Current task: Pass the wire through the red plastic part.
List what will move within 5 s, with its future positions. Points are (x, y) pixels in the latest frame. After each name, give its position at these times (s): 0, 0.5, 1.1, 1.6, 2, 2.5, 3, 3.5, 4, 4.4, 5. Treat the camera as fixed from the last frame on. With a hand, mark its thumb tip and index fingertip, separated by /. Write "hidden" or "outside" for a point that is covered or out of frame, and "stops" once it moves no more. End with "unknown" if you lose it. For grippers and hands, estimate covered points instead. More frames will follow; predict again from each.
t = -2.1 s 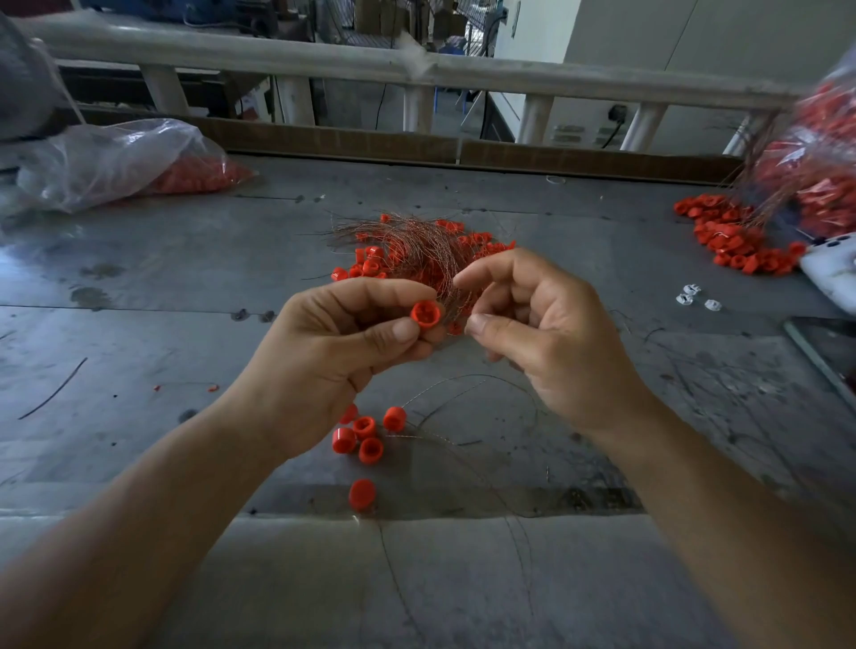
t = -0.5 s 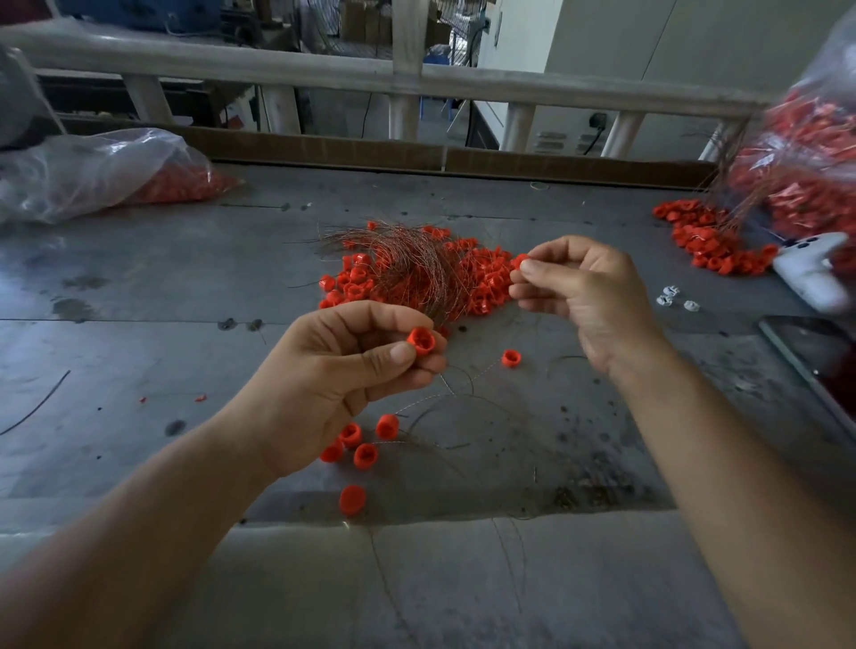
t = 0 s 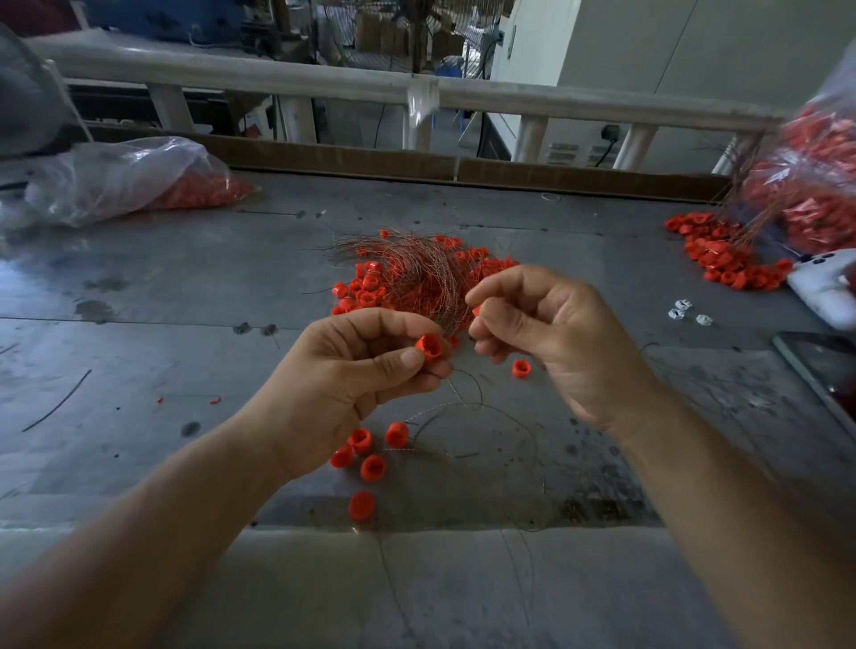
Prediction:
red plastic cap: (429, 347) (427, 344) (427, 352) (428, 359) (431, 365) (445, 378) (446, 378) (445, 368) (441, 380) (400, 361) hidden
thin twisted wire: (468, 381) (467, 383) (465, 402) hidden hidden hidden hidden hidden (447, 416) (464, 410) (450, 395)
small red plastic insert: (477, 310) (458, 325) (433, 351) (432, 360) (434, 366) hidden hidden hidden hidden hidden hidden
left hand: (422, 364)/(445, 342) (417, 362)/(445, 339) (421, 369)/(441, 347) (425, 377)/(453, 353) (426, 383)/(456, 359) (440, 387)/(454, 340) (466, 400)/(461, 308) (429, 381)/(442, 309) (435, 376)/(447, 318) (397, 356)/(438, 313) (406, 412)/(409, 411)
right hand: (479, 316)/(464, 302) (447, 340)/(442, 301) (429, 366)/(421, 327) (428, 366)/(426, 337) (424, 375)/(427, 348) (422, 391)/(417, 372) (430, 386)/(422, 378) (431, 383)/(416, 330) (433, 396)/(412, 321) (442, 365)/(428, 362) (459, 392)/(457, 394)

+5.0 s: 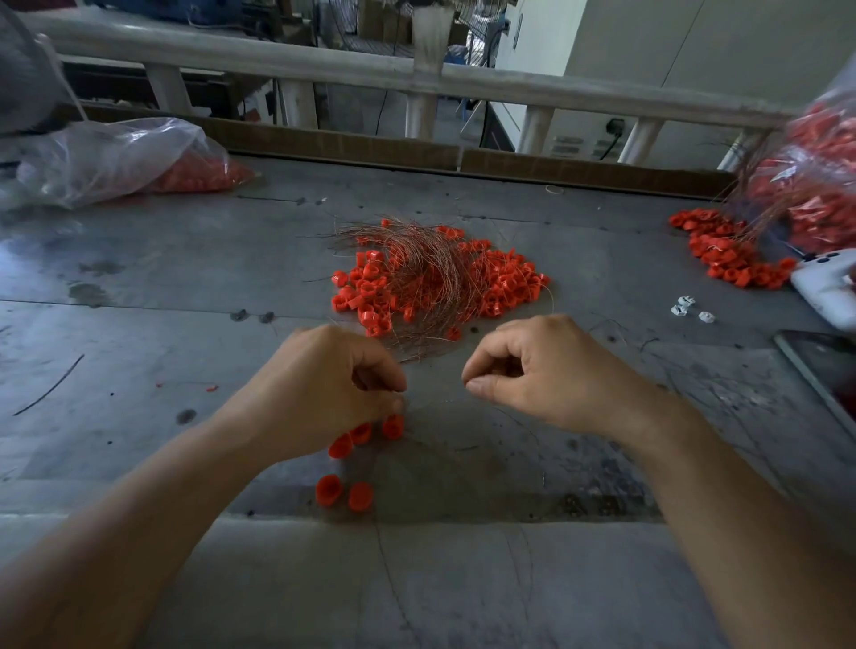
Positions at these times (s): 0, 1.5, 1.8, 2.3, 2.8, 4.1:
thin twisted wire: (448, 385) (461, 399) stops
red plastic cap: hidden hidden (347, 318) (361, 317) (381, 315) (403, 350)
thin twisted wire: hidden hidden hidden (435, 341) (456, 300) (463, 307)
left hand: (404, 401)/(407, 399) (360, 325)/(364, 328) (359, 323)/(356, 300) (358, 299)/(356, 294) (408, 330)/(409, 313) (403, 357)/(422, 341)
right hand: (457, 382)/(456, 383) (504, 275)/(535, 322) (500, 283)/(531, 327) (450, 343)/(452, 334) (494, 272)/(491, 264) (484, 271)/(486, 277)

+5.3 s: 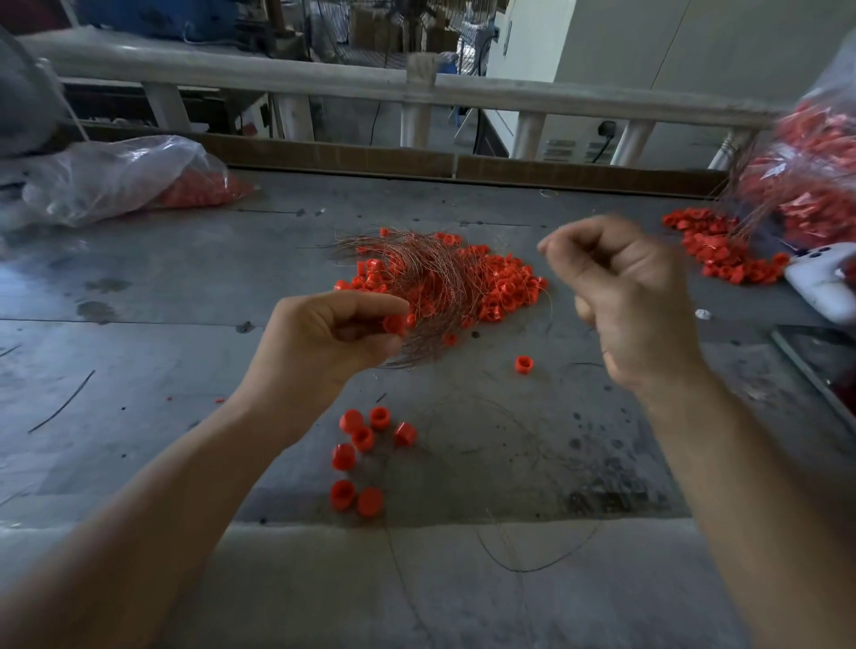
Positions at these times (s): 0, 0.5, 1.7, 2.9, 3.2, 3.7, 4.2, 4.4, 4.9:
red plastic cap: (396, 322) (420, 326) (434, 332) (436, 334) (436, 334) (436, 339) (436, 345) (434, 345) (427, 336)
thin twisted wire: (550, 301) (450, 358) (462, 387) (479, 397) (481, 395) (481, 398) (507, 430) (498, 411) (511, 421)
left hand: (397, 349)/(411, 310) (420, 361)/(430, 314) (420, 349)/(450, 314) (422, 361)/(450, 323) (421, 359)/(451, 325) (422, 362)/(451, 327) (424, 365)/(455, 340) (425, 359)/(454, 344) (416, 357)/(442, 333)
right hand: (541, 240)/(543, 248) (448, 328)/(450, 340) (444, 334)/(451, 352) (465, 337)/(471, 318) (463, 338)/(472, 321) (465, 339)/(471, 321) (451, 358)/(455, 338) (441, 354)/(451, 339) (514, 307)/(502, 294)

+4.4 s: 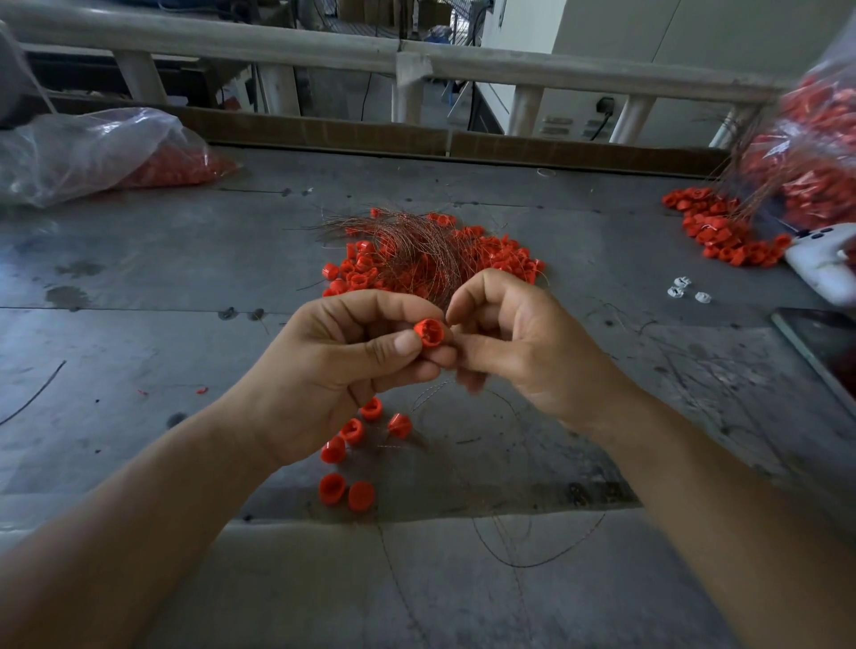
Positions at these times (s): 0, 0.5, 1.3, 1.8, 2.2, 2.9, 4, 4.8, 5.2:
red plastic cap: (429, 332) (422, 322) (424, 329) (422, 330) (422, 329) (421, 336) (426, 344) (432, 355) (417, 335)
thin twisted wire: (498, 401) (512, 412) (516, 410) (498, 400) (493, 398) (492, 413) (492, 451) (510, 465) (483, 424)
small red plastic insert: hidden hidden hidden (475, 289) (459, 306) (428, 335) (430, 345) hidden hidden
left hand: (419, 348)/(450, 331) (410, 345)/(437, 319) (414, 350)/(439, 326) (410, 348)/(438, 327) (408, 347)/(440, 326) (417, 353)/(445, 326) (422, 362)/(455, 338) (451, 378)/(449, 286) (466, 339)/(466, 313)
right hand: (437, 341)/(447, 325) (512, 291)/(498, 278) (499, 275)/(521, 279) (484, 278)/(461, 281) (465, 316)/(444, 290) (422, 351)/(417, 310) (423, 353)/(420, 324) (413, 356)/(412, 359) (399, 355)/(413, 356)

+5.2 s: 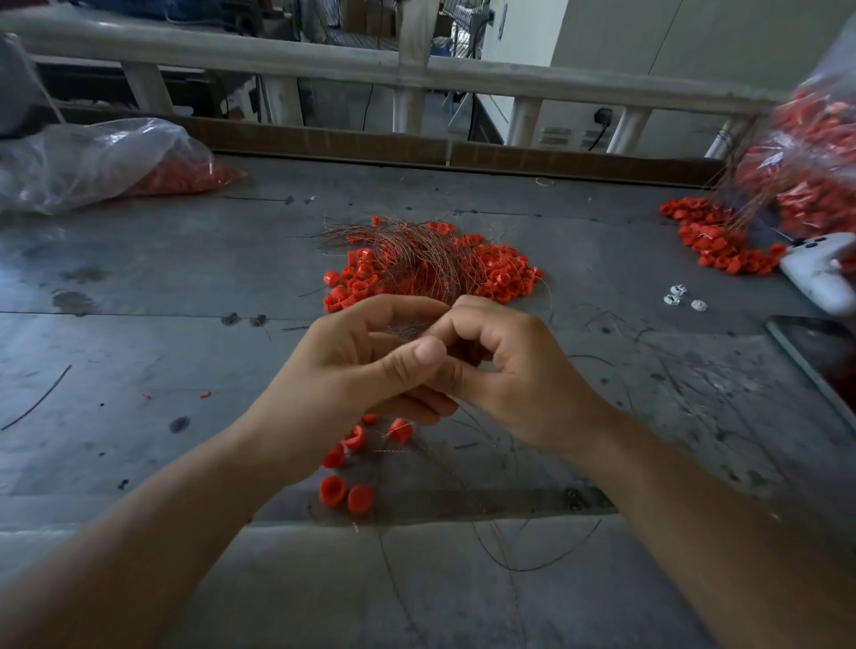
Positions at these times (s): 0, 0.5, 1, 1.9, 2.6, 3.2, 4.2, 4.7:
red plastic cap: (418, 342) (399, 314) hidden hidden (389, 423) stops
thin twisted wire: (481, 428) (498, 418) (447, 317) (489, 418) (485, 401) stops
red plastic cap: hidden hidden hidden hidden hidden (343, 316) (335, 313) (370, 303)
left hand: (464, 345)/(464, 320) (386, 321)/(417, 295) (392, 351)/(397, 333) (410, 417)/(416, 410) (328, 312)/(326, 280) (351, 318)/(347, 306) (335, 315)/(345, 308) (402, 329)/(405, 295)
right hand: (400, 360)/(413, 361) (429, 349)/(407, 331) (473, 309)/(451, 296) (455, 401)/(479, 409) (492, 325)/(516, 343) (493, 316)/(502, 328) (557, 234)/(577, 206) (534, 239)/(569, 177)

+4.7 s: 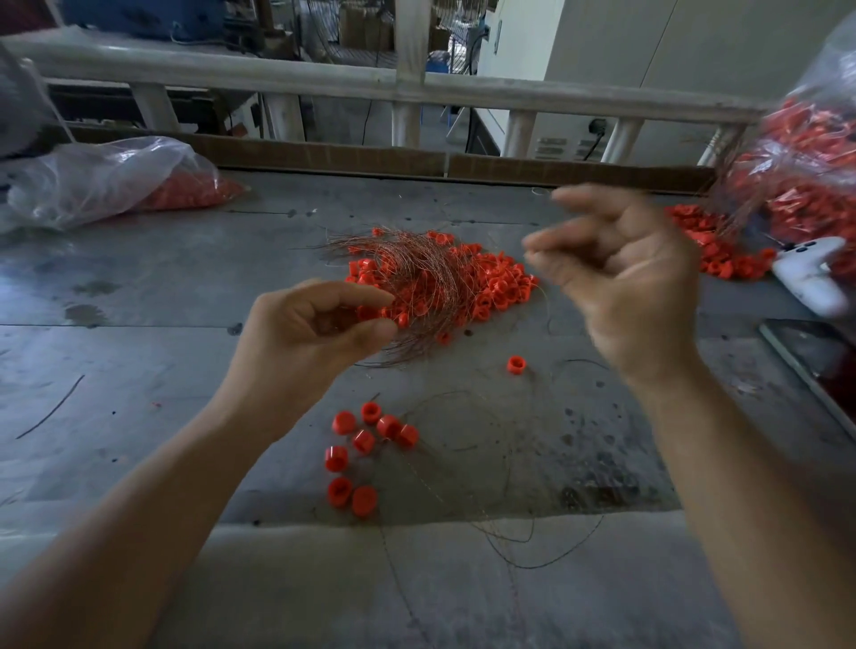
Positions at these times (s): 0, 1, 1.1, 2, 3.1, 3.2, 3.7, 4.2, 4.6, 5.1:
red plastic cap: (369, 312) (408, 326) (408, 328) (413, 330) (427, 326) (426, 327) (425, 334) (419, 329) (402, 316) (400, 321)
thin twisted wire: (546, 314) (445, 337) (442, 340) (440, 362) (445, 355) (445, 356) (445, 359) (444, 358) (441, 364) (436, 372)
left hand: (401, 336)/(403, 303) (420, 359)/(427, 308) (418, 359)/(428, 315) (433, 360)/(427, 319) (411, 346)/(438, 296) (410, 345)/(438, 298) (412, 361)/(438, 323) (409, 355)/(440, 326) (392, 338)/(419, 308) (390, 344)/(414, 312)
right hand: (526, 248)/(556, 189) (461, 300)/(454, 295) (457, 306)/(449, 302) (437, 334)/(440, 331) (450, 333)/(453, 337) (450, 334)/(452, 338) (447, 338)/(447, 340) (452, 341)/(470, 311) (452, 317)/(480, 298) (512, 317)/(516, 324)

